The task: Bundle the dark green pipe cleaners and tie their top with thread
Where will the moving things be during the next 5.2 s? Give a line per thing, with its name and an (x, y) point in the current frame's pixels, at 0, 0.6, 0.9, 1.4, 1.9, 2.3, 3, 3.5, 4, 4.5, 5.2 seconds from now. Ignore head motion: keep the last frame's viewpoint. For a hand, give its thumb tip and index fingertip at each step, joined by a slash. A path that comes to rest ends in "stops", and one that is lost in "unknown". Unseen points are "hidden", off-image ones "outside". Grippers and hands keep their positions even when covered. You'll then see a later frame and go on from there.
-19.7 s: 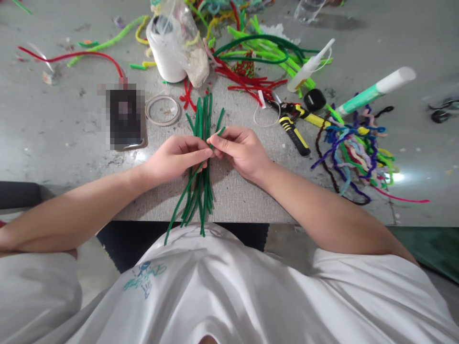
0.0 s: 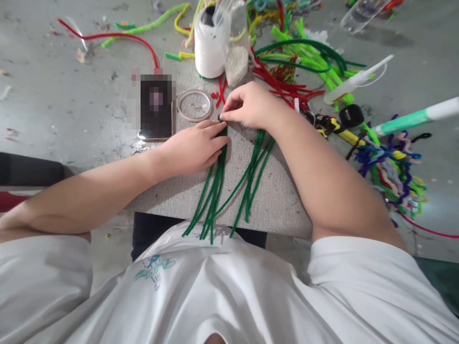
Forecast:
left hand: (217, 149)/(228, 142) (216, 150)/(227, 142) (215, 150)/(229, 143) (210, 141)/(225, 138) (214, 143)/(225, 141) (211, 145)/(229, 139) (215, 143)/(230, 138) (213, 146)/(230, 141) stops
right hand: (218, 120)/(221, 120) (213, 122)/(214, 121) (215, 122)/(216, 122) (215, 123)/(217, 120) (223, 123)/(221, 118) (222, 124)/(222, 116) (235, 127)/(233, 128) (228, 126)/(221, 118) (224, 126)/(221, 121) (222, 126)/(219, 119) (229, 121)/(222, 122)

